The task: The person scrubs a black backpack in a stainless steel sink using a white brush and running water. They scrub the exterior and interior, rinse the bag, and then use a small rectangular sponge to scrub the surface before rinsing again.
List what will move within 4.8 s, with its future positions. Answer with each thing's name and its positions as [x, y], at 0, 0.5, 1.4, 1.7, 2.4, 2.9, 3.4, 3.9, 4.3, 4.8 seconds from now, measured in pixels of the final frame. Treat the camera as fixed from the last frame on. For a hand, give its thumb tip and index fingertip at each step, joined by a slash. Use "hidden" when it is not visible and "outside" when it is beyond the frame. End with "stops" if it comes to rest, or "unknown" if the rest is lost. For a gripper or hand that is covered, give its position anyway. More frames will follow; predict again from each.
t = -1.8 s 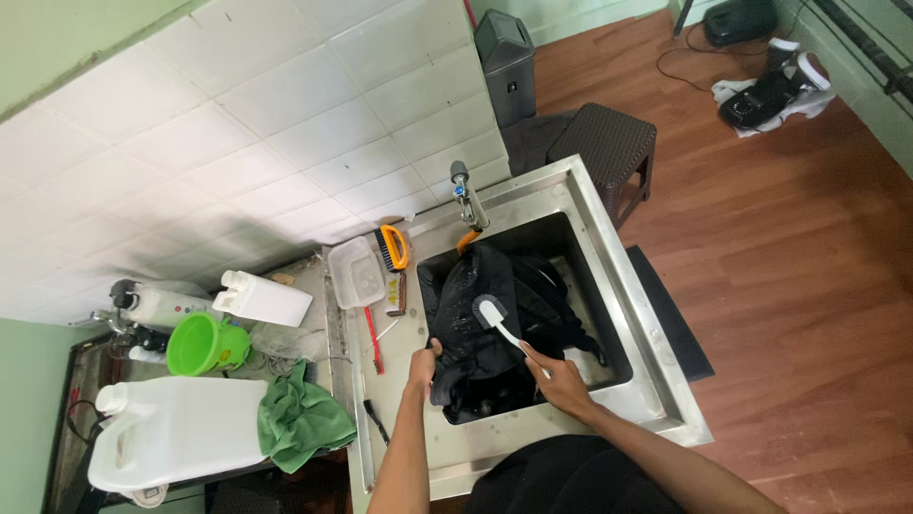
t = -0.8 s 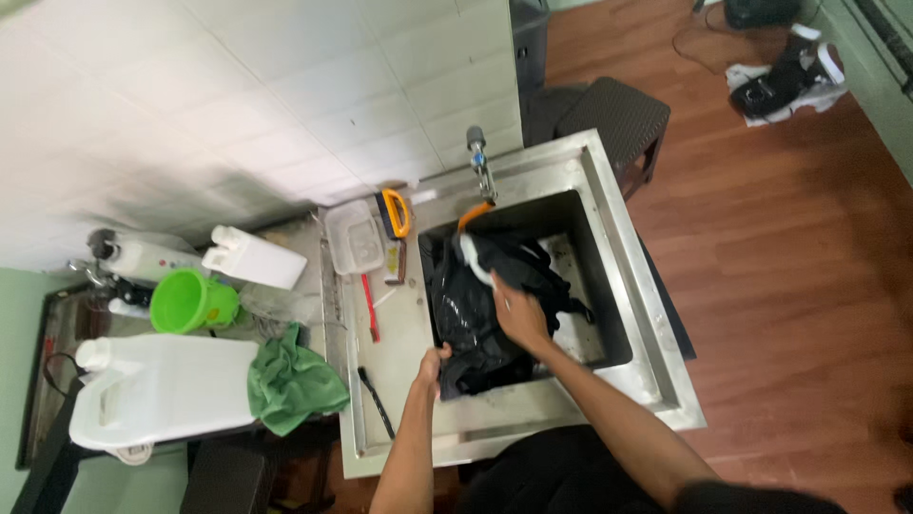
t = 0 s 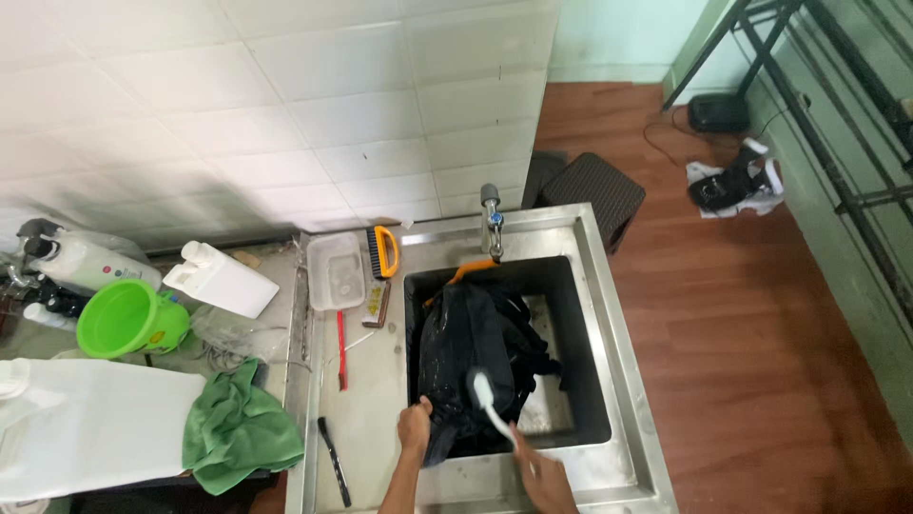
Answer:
white long-handled brush: [494, 413] [506, 397] [503, 427] [450, 312] [504, 424] [511, 409] [518, 412] [509, 410] [486, 362] [511, 367]
left hand: [423, 397]/[429, 420] [435, 401]/[441, 416] [431, 399]/[438, 409] [431, 401]/[436, 422] [433, 397]/[430, 427] [437, 401]/[437, 431] [437, 406]/[439, 428] [440, 400]/[435, 405] [451, 421]/[429, 400] [449, 428]/[435, 401]
right hand: [515, 447]/[510, 421] [522, 424]/[516, 397] [526, 442]/[520, 417] [463, 337]/[461, 318] [523, 444]/[517, 419] [523, 419]/[520, 401] [529, 418]/[523, 419] [527, 420]/[518, 414] [501, 378]/[495, 369] [521, 378]/[519, 377]

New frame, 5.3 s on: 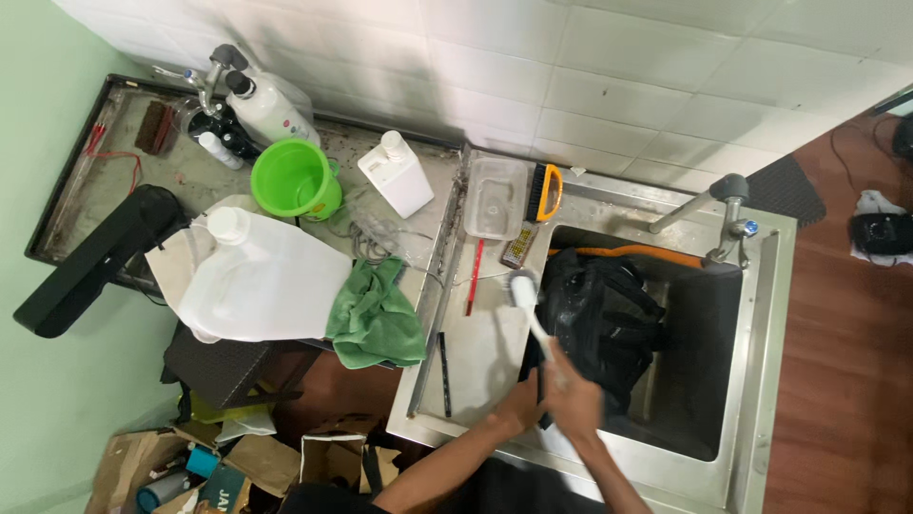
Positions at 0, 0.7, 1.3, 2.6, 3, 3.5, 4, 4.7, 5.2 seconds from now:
black backpack: [599, 331] [592, 326] [594, 333] [588, 333] [590, 337] [573, 335] [639, 339] [581, 326] [574, 324]
white long-handled brush: [535, 321] [456, 315] stops
small rectangular wooden brush: [519, 244] [523, 237] [567, 256] [495, 206] [619, 343] [711, 444] [714, 393] [550, 338] [523, 314]
left hand: [546, 398]/[536, 375] [543, 389]/[535, 376] [547, 391]/[535, 370] [549, 387]/[525, 366] [572, 341]/[552, 349] [559, 364]/[586, 340] [599, 374]/[568, 351] [516, 327]/[508, 315] [509, 339]/[507, 321]
right hand: [554, 368]/[560, 341] [503, 238]/[540, 225] [556, 269]/[582, 241] [486, 210]/[486, 193] [628, 339]/[640, 324] [734, 446]/[741, 434] [727, 392]/[730, 377] [540, 346]/[546, 319] [516, 323]/[519, 300]

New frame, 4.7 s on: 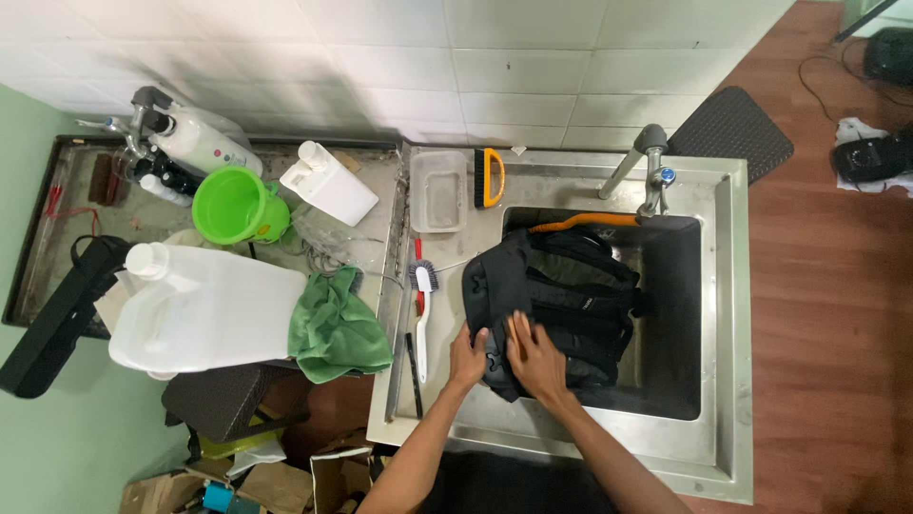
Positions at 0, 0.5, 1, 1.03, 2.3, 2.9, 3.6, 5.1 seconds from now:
small rectangular wooden brush: [519, 328] [487, 308] [487, 274] [481, 280] [490, 281] [504, 264] [484, 283] [491, 344]
left hand: [485, 322]/[479, 311] [481, 336]/[480, 317] [477, 336]/[481, 322] [477, 336]/[481, 324] [484, 300]/[483, 280] [485, 299]/[483, 282] [464, 282]/[489, 289] [478, 293]/[489, 296]
right hand: [510, 338]/[512, 310] [481, 319]/[482, 295] [473, 282]/[490, 278] [468, 290]/[483, 282] [507, 297]/[481, 281] [509, 292]/[493, 284] [483, 346]/[487, 327] [483, 345]/[485, 336]

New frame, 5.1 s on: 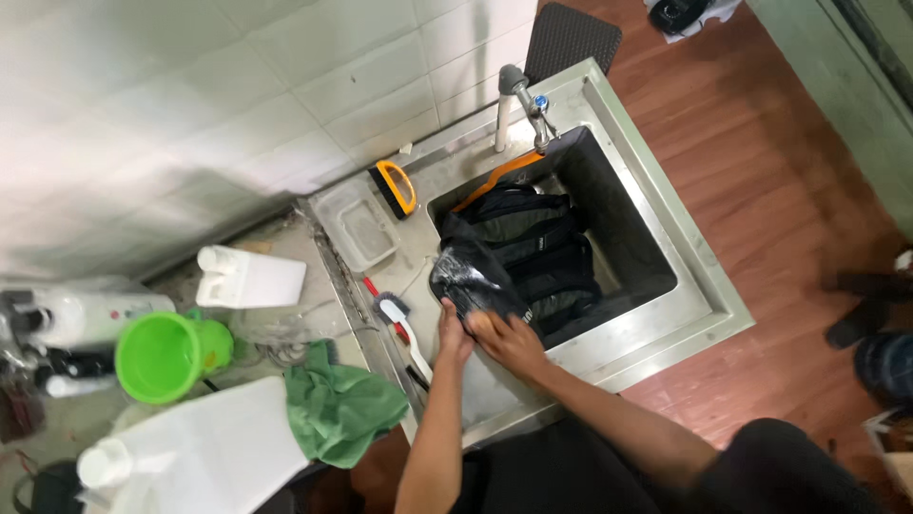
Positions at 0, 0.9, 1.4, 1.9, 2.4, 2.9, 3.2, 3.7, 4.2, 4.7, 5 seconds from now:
black backpack: [516, 268] [493, 290] [492, 284] [489, 286] [484, 281] [509, 273] [516, 268] stops
small rectangular wooden brush: [484, 327] [468, 318] [452, 376] [455, 369] [469, 314] [484, 334] [541, 309] [634, 272] [586, 254] [572, 262] [580, 266]
orange hose: [496, 174] [496, 174] [496, 174] [496, 174] [496, 174] [496, 174] [496, 174] [503, 187] [519, 241] [515, 239] [514, 235]
left hand: [445, 290]/[456, 287] [436, 319]/[417, 326] [407, 326]/[419, 324] [406, 333]/[409, 327] [387, 324]/[388, 318] [458, 319]/[435, 301] [494, 256]/[471, 225] [507, 196]/[502, 195] [523, 250]/[510, 251] [519, 251]/[512, 253] [517, 244]/[505, 249]
right hand: [477, 333]/[474, 323] [463, 333]/[455, 318] [449, 396]/[444, 383] [457, 373]/[447, 367] [465, 339]/[460, 326] [493, 349]/[484, 342] [537, 314]/[533, 298] [639, 271]/[634, 255] [590, 242]/[581, 247] [577, 253]/[568, 252] [587, 261]/[576, 258]

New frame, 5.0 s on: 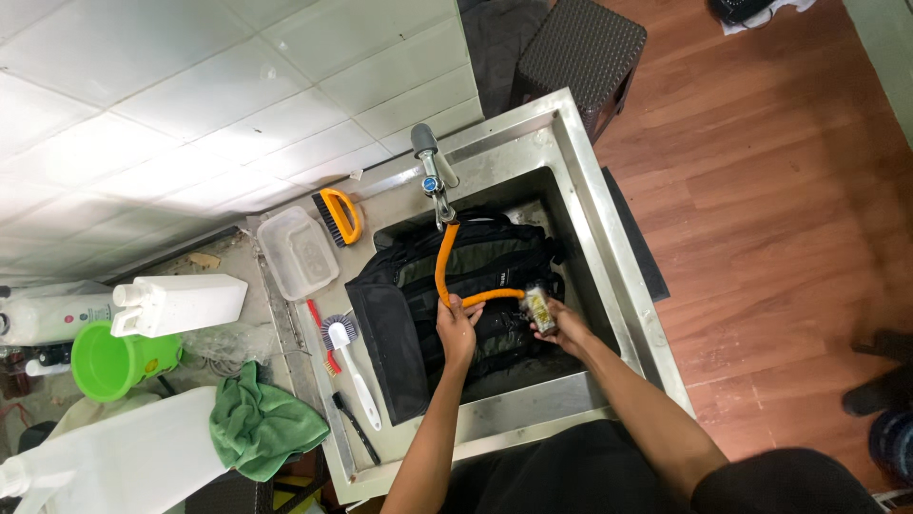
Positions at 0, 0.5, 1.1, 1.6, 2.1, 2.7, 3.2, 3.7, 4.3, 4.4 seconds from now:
black backpack: [454, 314] [454, 314] [454, 314] [449, 308] [435, 327] [446, 315] [449, 318] [455, 316] [447, 317] [444, 304]
small rectangular wooden brush: [539, 310] [536, 301] [559, 289] [319, 269] [312, 249] [383, 314] [384, 289] [389, 357] [352, 361] [342, 341]
orange hose: [442, 290] [441, 289] [447, 270] [464, 250] stops
left hand: [451, 295]/[448, 292] [446, 289]/[460, 295] [462, 291]/[458, 283] [429, 381]/[403, 342] [365, 394]/[370, 383] [393, 392]/[387, 391] [390, 392]/[392, 392] stops
right hand: [545, 307]/[538, 300] [544, 294]/[541, 285] [548, 304]/[581, 279] [315, 283]/[313, 243] [304, 262]/[301, 234] [392, 332]/[371, 319] [374, 299]/[383, 285] [373, 353]/[367, 336] [341, 363]/[347, 351] [334, 360]/[337, 350]

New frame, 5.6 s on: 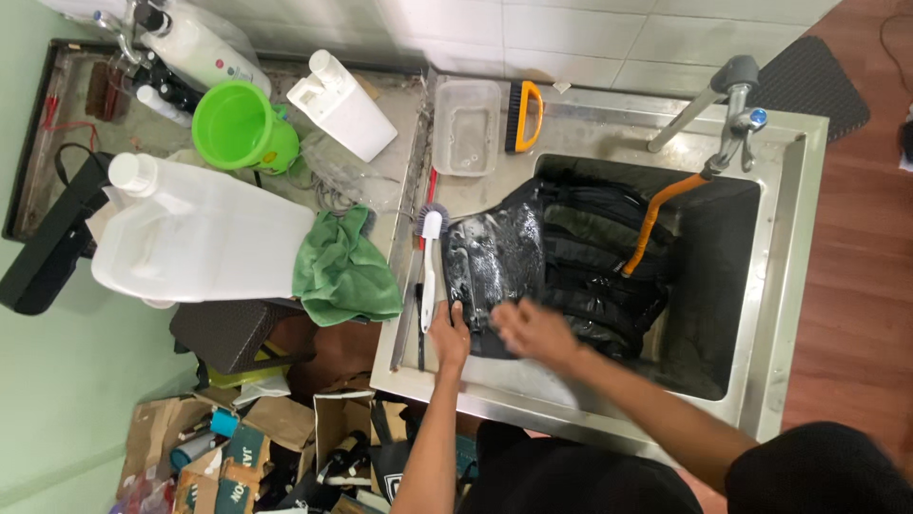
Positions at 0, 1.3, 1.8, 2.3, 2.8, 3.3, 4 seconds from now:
black backpack: [553, 271] [555, 273] [562, 273] [534, 273] [538, 266] stops
small rectangular wooden brush: [509, 320] [564, 256] [497, 278] [492, 299] [521, 238] [490, 306] [525, 219]
left hand: [455, 301]/[456, 303] [440, 280]/[433, 284] [443, 306]/[436, 279] [445, 307]/[449, 314] [446, 308]/[427, 315] [445, 312]/[427, 317] [445, 310]/[425, 323]
right hand: [499, 332]/[501, 313] [553, 269]/[556, 246] [488, 282]/[499, 256] [489, 308]/[484, 292] [503, 249]/[508, 236] [488, 290]/[498, 285] [513, 234]/[526, 207]

